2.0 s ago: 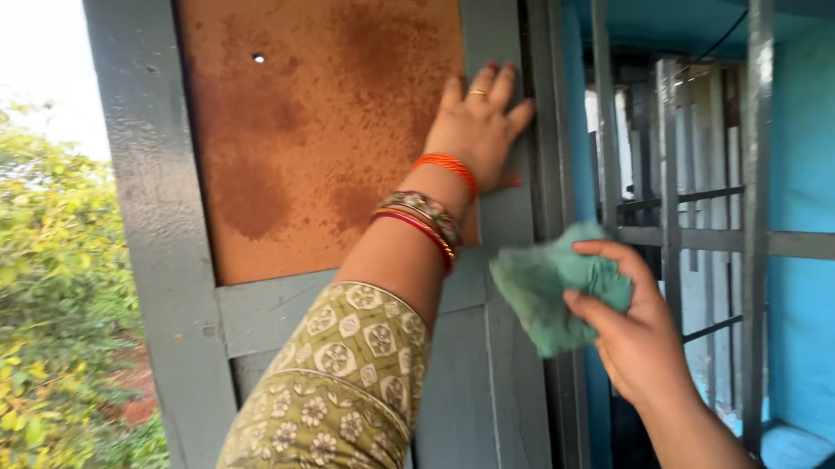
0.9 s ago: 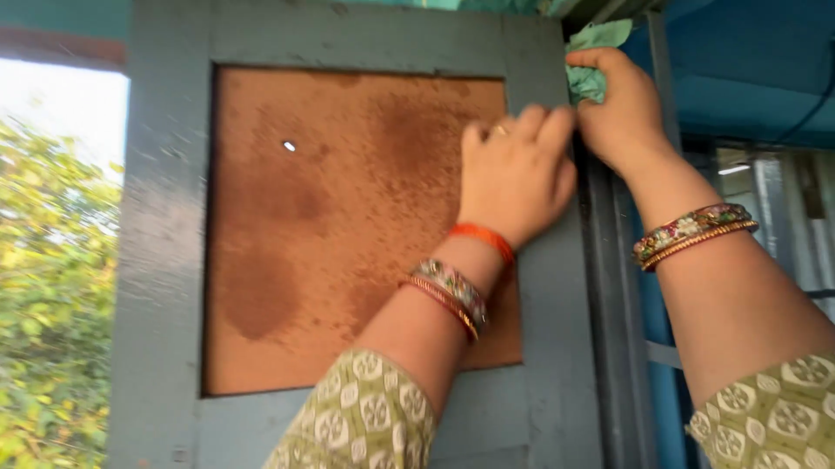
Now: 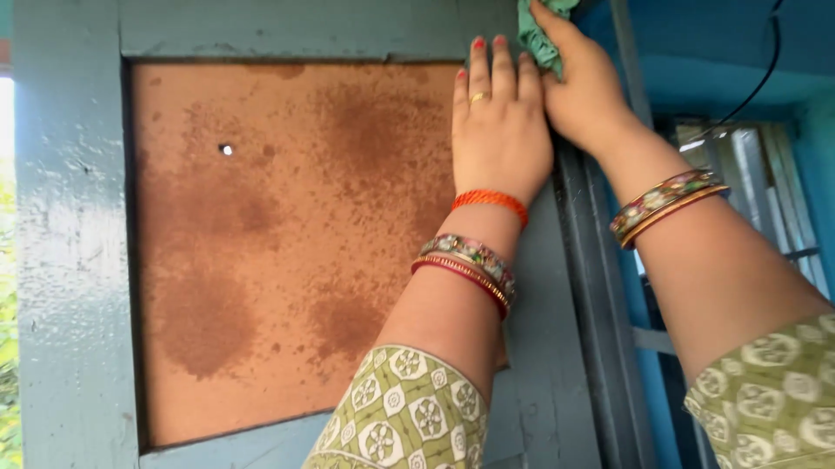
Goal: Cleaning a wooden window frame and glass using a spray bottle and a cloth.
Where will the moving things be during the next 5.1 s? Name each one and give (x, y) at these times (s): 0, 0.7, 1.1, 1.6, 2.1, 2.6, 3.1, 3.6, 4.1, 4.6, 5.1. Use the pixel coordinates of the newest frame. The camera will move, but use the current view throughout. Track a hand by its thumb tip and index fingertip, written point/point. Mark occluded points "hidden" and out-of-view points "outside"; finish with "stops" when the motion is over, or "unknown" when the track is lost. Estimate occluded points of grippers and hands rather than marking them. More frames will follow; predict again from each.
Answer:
green cloth: (541, 33) (590, 195) (611, 295) (615, 149) (552, 57) (574, 131) (599, 246) (633, 91) (546, 162) (575, 283) (603, 396)
left hand: (530, 99)/(519, 49) (554, 126)/(542, 61) (566, 196)/(562, 133) (554, 191)/(559, 172) (539, 146)/(550, 138) (541, 147)/(548, 106) (566, 187)/(528, 91) (436, 176)/(466, 136) (427, 170)/(468, 118) (516, 293)/(495, 162) (507, 351)/(498, 229)
right hand: (542, 65)/outside (584, 226)/(571, 177) (616, 295)/(596, 261) (639, 160)/(640, 106) (556, 92)/(549, 41) (595, 176)/(565, 127) (637, 295)/(589, 254) (636, 187)/(626, 107) (562, 210)/(552, 154) (550, 323)/(568, 287) (615, 435)/(602, 371)

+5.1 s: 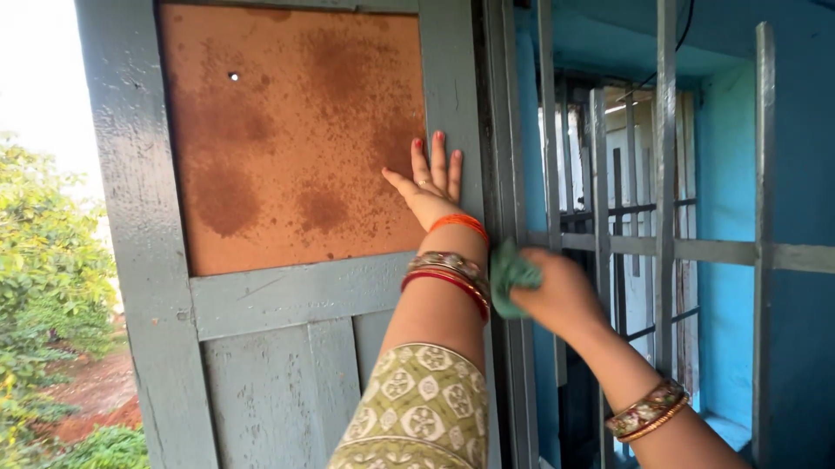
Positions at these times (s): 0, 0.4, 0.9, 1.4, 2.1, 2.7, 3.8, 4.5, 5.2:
green cloth: (511, 276) (498, 153) (503, 210) (522, 121) (506, 250) (529, 207) hidden (524, 297) (499, 309)
left hand: (449, 243)/(452, 152) (474, 219)/(420, 174) (450, 253)/(454, 149) (448, 256)/(456, 155) (459, 250)/(455, 156) (462, 251)/(459, 155) (471, 262)/(451, 160) (453, 257)/(449, 158) (469, 210)/(448, 187)
right hand: (514, 299)/(514, 261) (502, 176)/(515, 127) (502, 256)/(497, 208) (522, 155)/(528, 104) (506, 279)/(502, 240) (529, 235)/(534, 190) (482, 427)/(512, 359) (524, 322)/(527, 267) (503, 346)/(496, 288)

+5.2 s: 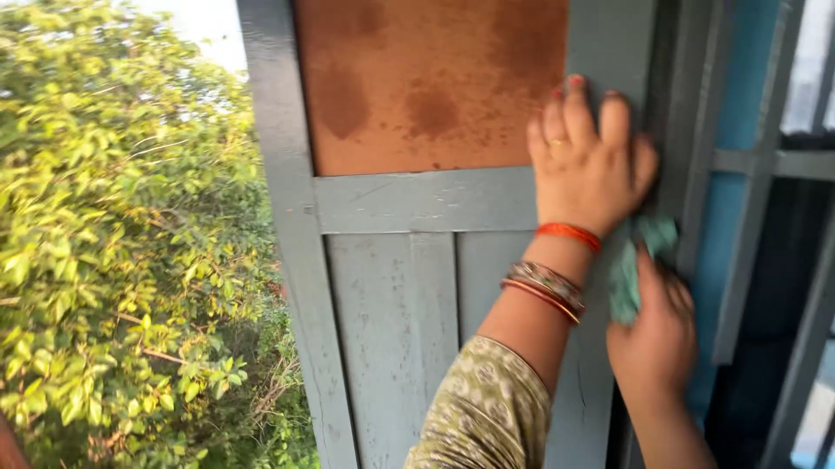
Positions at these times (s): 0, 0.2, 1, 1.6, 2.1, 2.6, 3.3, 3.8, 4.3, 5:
green cloth: (637, 267) (622, 374) (627, 184) (628, 344) (659, 356) (634, 346) (624, 362) (637, 235) (595, 357) outside
left hand: (632, 131)/(608, 95) (642, 150)/(618, 76) (606, 145)/(585, 78) (631, 343)/(643, 292) (638, 340)/(642, 310) (611, 335)/(612, 300) (617, 274)/(637, 223) (593, 371)/(570, 317) (596, 433)/(556, 374) outside/(565, 449)
right hand: (628, 310)/(640, 242) (618, 403)/(626, 341) (619, 214)/(638, 159) (613, 355)/(639, 303) unknown

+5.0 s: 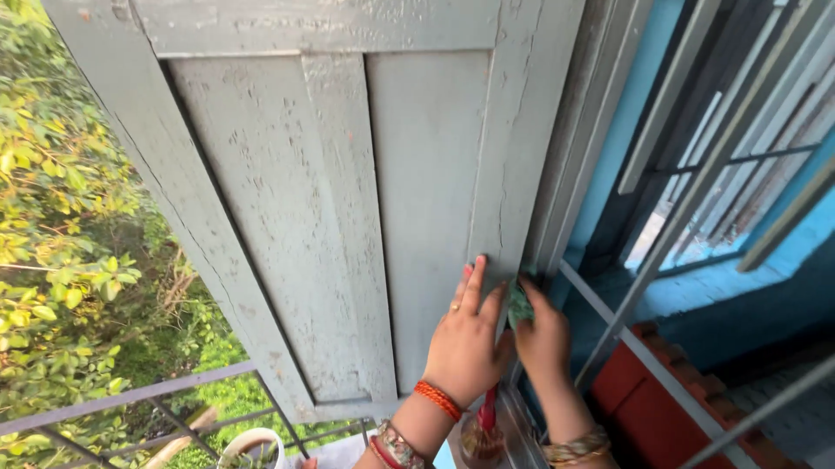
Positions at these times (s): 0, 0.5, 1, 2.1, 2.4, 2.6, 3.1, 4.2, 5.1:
green cloth: (519, 305) (559, 415) (517, 418) (519, 310) (562, 143) (521, 184) (513, 280) (536, 229) (511, 345)
left hand: (506, 339)/(502, 285) (517, 411)/(522, 414) (489, 385)/(489, 378) (476, 355)/(441, 287) (480, 353)/(439, 284) (485, 356)/(446, 283) (481, 354)/(450, 286) (495, 343)/(443, 272) (488, 340)/(447, 273)
right hand: (524, 312)/(526, 278) (584, 419)/(569, 393) (577, 416)/(568, 389) (524, 303)/(546, 263) (564, 163)/(594, 116) (512, 196)/(522, 165) (503, 293)/(508, 280) (524, 245)/(528, 230) (501, 357)/(505, 345)

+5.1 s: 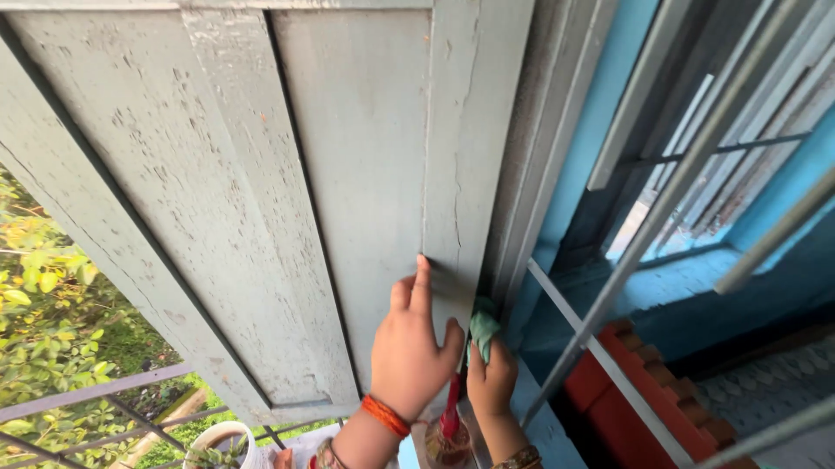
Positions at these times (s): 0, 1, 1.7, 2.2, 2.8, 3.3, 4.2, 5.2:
green cloth: (484, 328) (488, 334) (486, 408) (487, 440) (519, 453) (513, 458) (525, 454) (544, 390)
spray bottle with red nozzle: (449, 434) (449, 434) (449, 434) (439, 433) (501, 430) (535, 436) (499, 464) outside
left hand: (454, 324)/(416, 258) (442, 326)/(425, 256) (453, 422)/(426, 352) (440, 440)/(434, 370) (504, 441)/(479, 366) (525, 443)/(512, 370) outside/(478, 408) (491, 312)/(507, 267)
right hand: (473, 340)/(478, 328) (477, 340)/(482, 331) (491, 418)/(498, 404) (496, 436)/(497, 419) (527, 452)/(530, 435) (522, 455)/(525, 437) (529, 454)/(531, 437) (548, 387)/(568, 357)

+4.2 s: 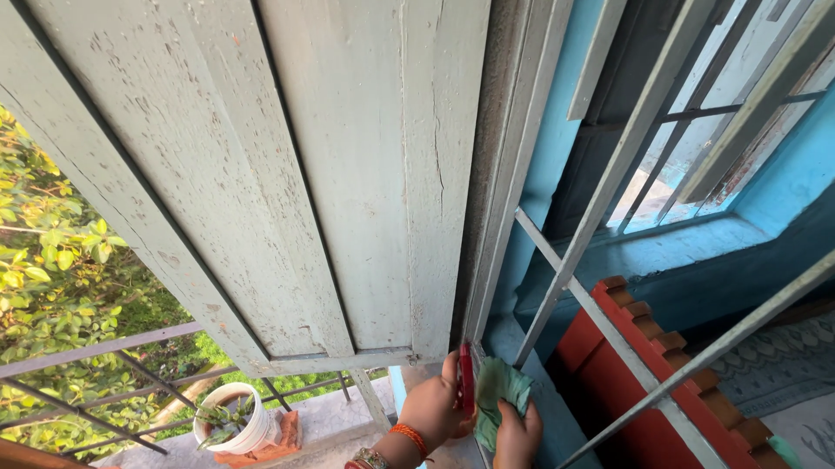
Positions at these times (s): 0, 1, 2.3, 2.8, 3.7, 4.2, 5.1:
green cloth: (500, 399) (499, 320) (501, 205) (483, 305) (505, 199) (486, 307) (496, 221)
spray bottle with red nozzle: (466, 395) (461, 423) stops
left hand: (469, 409)/(451, 350) (450, 249)/(460, 203) stops
right hand: (503, 397)/(506, 384) (502, 317)/(521, 291) (494, 221)/(505, 200) (481, 316)/(493, 300) (494, 206)/(520, 178) (484, 310)/(498, 286) (489, 233)/(502, 216)

